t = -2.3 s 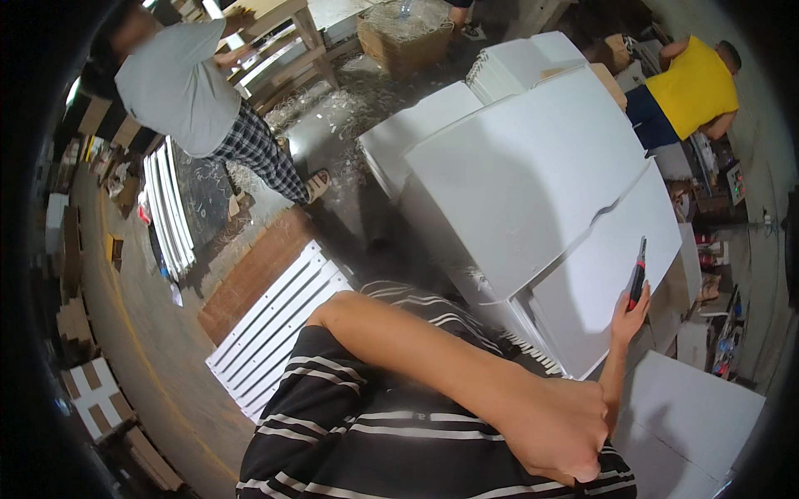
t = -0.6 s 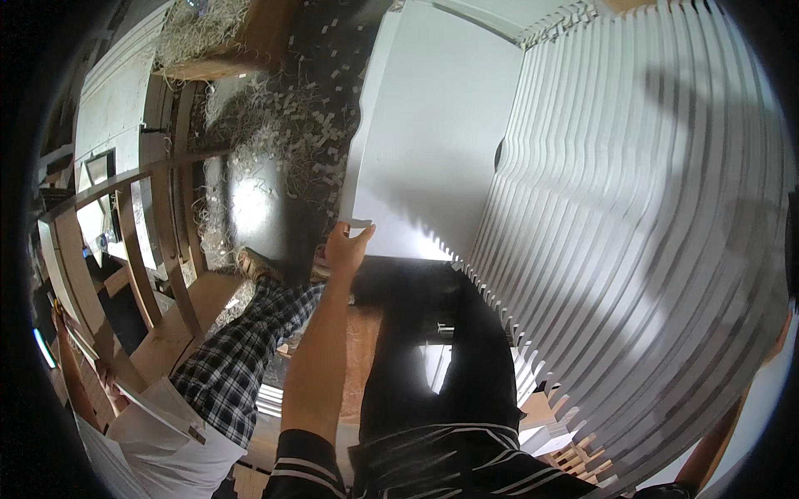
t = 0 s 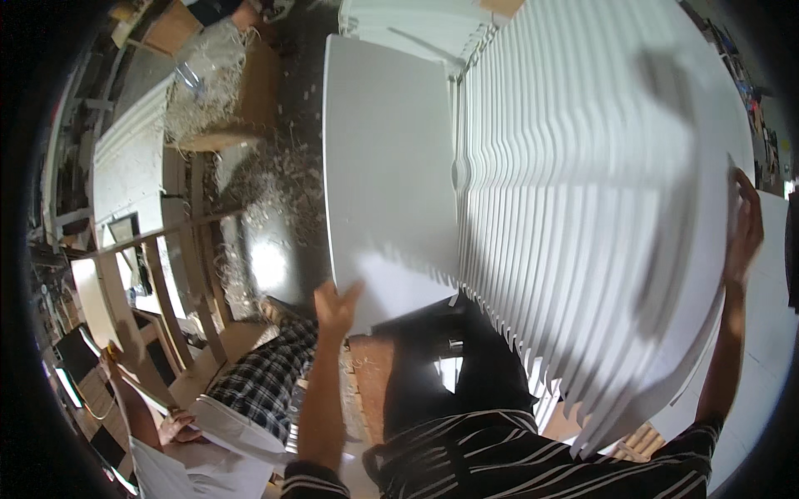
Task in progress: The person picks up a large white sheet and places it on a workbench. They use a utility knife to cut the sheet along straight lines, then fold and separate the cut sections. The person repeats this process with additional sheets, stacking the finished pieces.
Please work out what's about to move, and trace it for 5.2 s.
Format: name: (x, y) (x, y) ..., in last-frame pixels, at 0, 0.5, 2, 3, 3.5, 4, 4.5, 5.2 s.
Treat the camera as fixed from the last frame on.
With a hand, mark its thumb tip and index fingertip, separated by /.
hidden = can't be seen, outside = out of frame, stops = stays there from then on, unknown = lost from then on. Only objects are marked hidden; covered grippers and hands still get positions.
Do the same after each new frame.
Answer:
white board with notched edge: (390, 181) (288, 257) (748, 306) (740, 300) (753, 330) (755, 356) (759, 352) (752, 336)
red and black utility knife: hidden (754, 230) (754, 230) (754, 230) (753, 231) (741, 264) (695, 328) (667, 364)
left hand: (362, 281)/(357, 279) (340, 343)/(334, 337) (656, 365)/(642, 345) (654, 363)/(630, 339) (663, 367)/(658, 341) (673, 382)/(675, 359) (698, 367)/(691, 371) (715, 335)/(714, 315)
right hand: (741, 198)/(740, 172) (712, 175)/(715, 147) (615, 381)/(607, 381) (639, 372)/(632, 373) (741, 239)/(751, 219) (729, 268)/(729, 259) (684, 322)/(679, 328) (658, 358)/(652, 366)

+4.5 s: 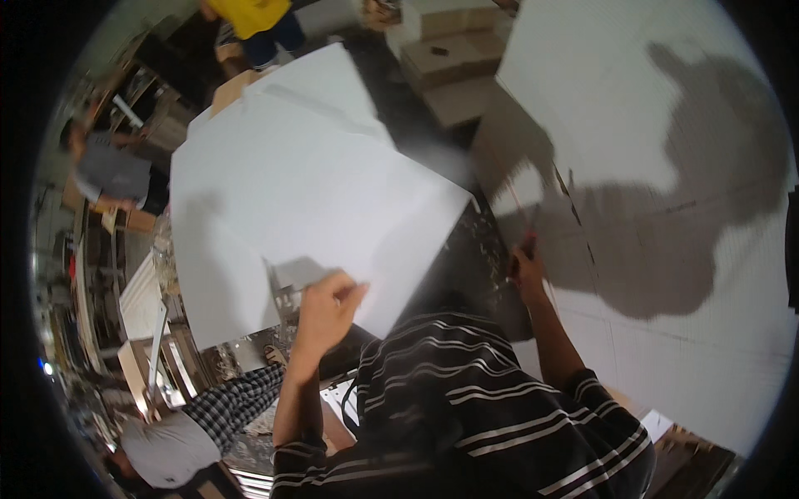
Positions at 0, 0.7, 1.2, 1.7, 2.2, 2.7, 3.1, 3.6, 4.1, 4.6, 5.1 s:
white board with notched edge: (337, 206) (356, 204) (375, 210) (388, 200) (390, 205) (410, 217) (413, 227) (418, 229) (419, 233) (411, 228) (363, 231)
red and black utility knife: (528, 241) (517, 305) (497, 324) (477, 343) (461, 335) (471, 319) (477, 264) (490, 260) (448, 272) (490, 307) (498, 305)
left hand: (365, 286)/(352, 294) (500, 230)/(482, 211) (544, 293)/(536, 272) (535, 275)/(525, 258) (516, 245)/(490, 235) (511, 240)/(490, 232) (514, 197)/(489, 195) (512, 205)/(490, 203) (513, 207)/(493, 205) (518, 246)/(492, 243) (432, 109)/(426, 94)
right hand: (513, 246)/(514, 255) (501, 304)/(495, 317) (473, 335)/(466, 336) (462, 340)/(456, 349) (448, 328)/(440, 334) (465, 317)/(465, 305) (461, 270)/(479, 258) (476, 260)/(494, 251) (445, 272)/(449, 266) (480, 312)/(493, 301) (496, 322)/(507, 297)

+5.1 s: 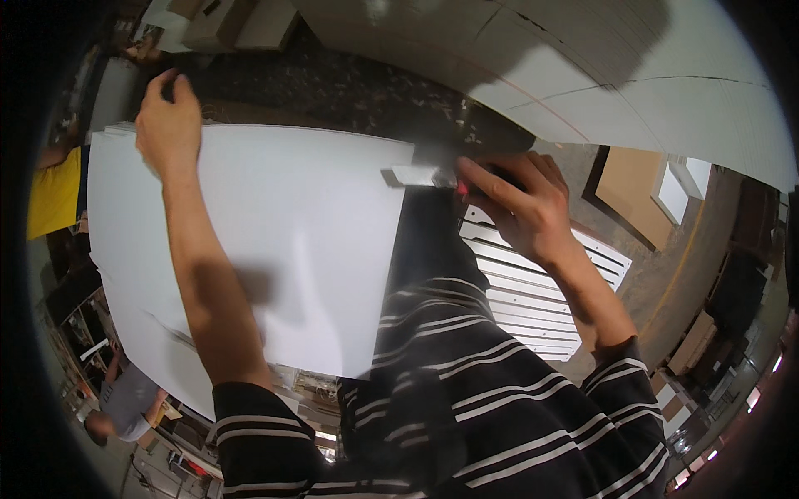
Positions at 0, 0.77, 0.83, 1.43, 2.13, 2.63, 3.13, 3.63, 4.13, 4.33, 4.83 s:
red and black utility knife: (459, 185) (475, 157) (475, 156) (450, 140) (454, 141) (448, 128) (406, 114) (352, 105) (296, 101) (280, 99) (265, 109)
left hand: (183, 75)/(171, 71) (169, 90)/(144, 94) (171, 89)/(146, 94) (181, 83)/(146, 87) (129, 159)/(115, 170) (134, 157)/(118, 173) (135, 152)/(120, 168) (132, 153)/(118, 169) (135, 149)/(121, 168) (129, 153)/(118, 171) (128, 169)/(121, 177)
right hand: (479, 196)/(463, 163) (493, 174)/(479, 137) (492, 172)/(478, 135) (464, 154)/(441, 121) (472, 156)/(449, 128) (462, 148)/(437, 117) (434, 113)/(393, 101) (377, 114)/(343, 94) (319, 103)/(288, 94) (303, 98)/(272, 90) (286, 111)/(256, 109)

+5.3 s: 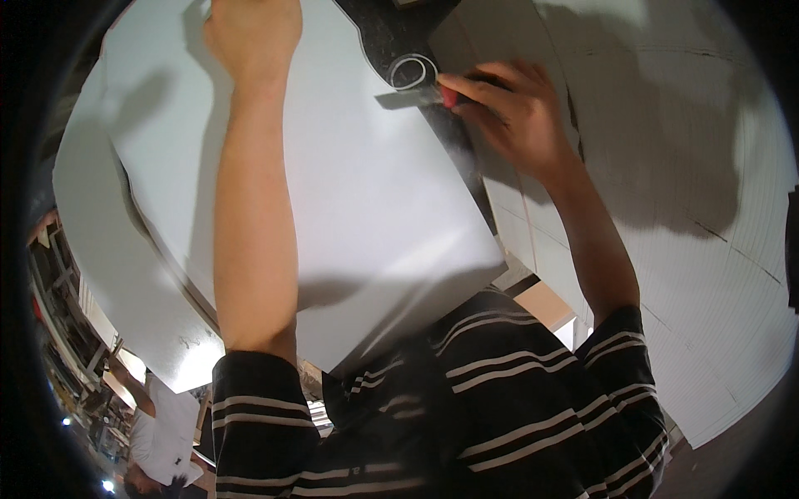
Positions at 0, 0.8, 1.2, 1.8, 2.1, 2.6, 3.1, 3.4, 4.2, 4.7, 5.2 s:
white board with notched edge: (293, 168) (293, 165) (293, 164) (293, 160) (297, 163) (289, 168) (278, 158) (252, 140) (208, 160) (230, 150) (241, 167)
red and black utility knife: (447, 95) (431, 84) (410, 63) (406, 62) (409, 45) (388, 25) outside outside outside (274, 15) (304, 39)
left hand: outside outside outside outside outside outside outside outside (208, 20)/(191, 12) (222, 59)/(204, 49) (238, 97)/(215, 83)
right hand: (458, 110)/(443, 84) (441, 98)/(429, 73) (418, 78)/(410, 54) (413, 74)/(410, 49) (415, 56)/(413, 33) (392, 36)/(390, 14) outside outside outside (257, 40)/(280, 35) (292, 73)/(302, 70)

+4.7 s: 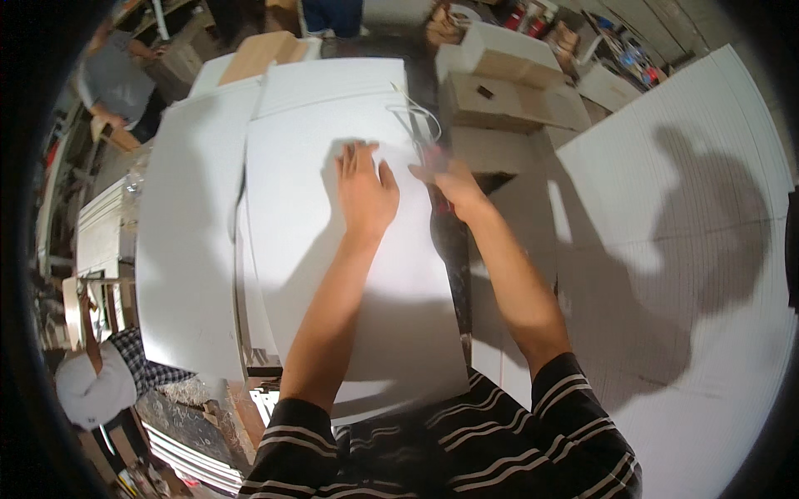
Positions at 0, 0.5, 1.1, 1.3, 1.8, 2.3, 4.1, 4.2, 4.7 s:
white board with notched edge: (343, 243) (353, 266) (368, 264) (372, 257) (376, 249) (379, 248) (376, 265) stops
red and black utility knife: (431, 160) (441, 195) (555, 138) (520, 147) (528, 150) (527, 145) (492, 175) (489, 178) (478, 177)
left hand: (379, 166)/(371, 144) (379, 210)/(369, 184) (382, 137)/(364, 115) (384, 136)/(367, 116) (385, 137)/(371, 118) (387, 135)/(376, 116) (365, 134)/(356, 115) stops
right hand: (411, 172)/(423, 177) (422, 217)/(425, 217) (558, 153)/(548, 121) (531, 160)/(510, 140) (541, 159)/(520, 152) (532, 153)/(511, 147) (482, 176)/(483, 162) (483, 172)/(481, 158) (478, 170)/(473, 150)

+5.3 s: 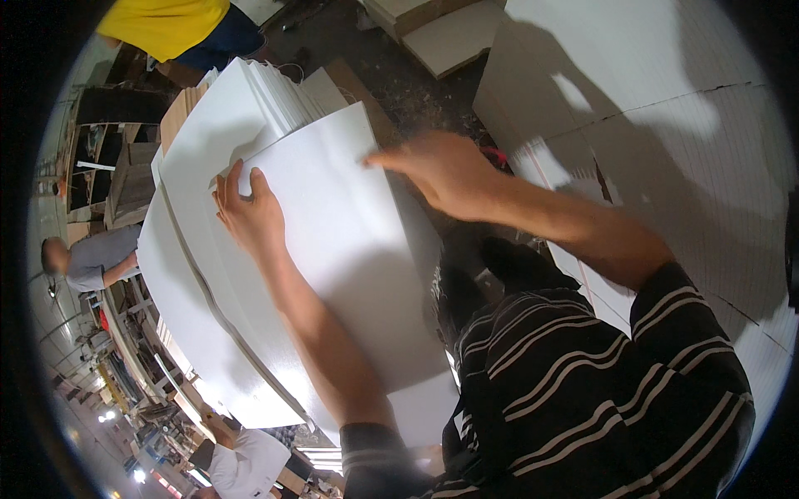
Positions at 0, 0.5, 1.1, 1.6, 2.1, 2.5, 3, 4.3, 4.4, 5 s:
white board with notched edge: (343, 268) (342, 268) (339, 268) (339, 274) (354, 287) (349, 275) (346, 270) (351, 285) (352, 285) (373, 303)
red and black utility knife: (431, 160) (422, 160) (412, 161) (444, 277) (452, 293) (456, 278) (446, 266) (469, 315) (469, 314) (503, 400)
left hand: (254, 172)/(240, 160) (252, 173)/(239, 161) (252, 170)/(240, 158) (257, 158)/(241, 143) (299, 180)/(275, 148) (273, 175)/(281, 155) (275, 174)/(282, 154) (320, 219)/(287, 182) (322, 228)/(286, 192) (314, 218)/(286, 194)
right hand: (402, 173)/(368, 160) (423, 194)/(399, 170) (395, 175)/(366, 157) (431, 289)/(403, 277) (436, 297)/(408, 293) (440, 292)/(402, 298) (458, 272)/(436, 261) (463, 318)/(432, 320) (461, 315)/(428, 316) (481, 419)/(459, 421)

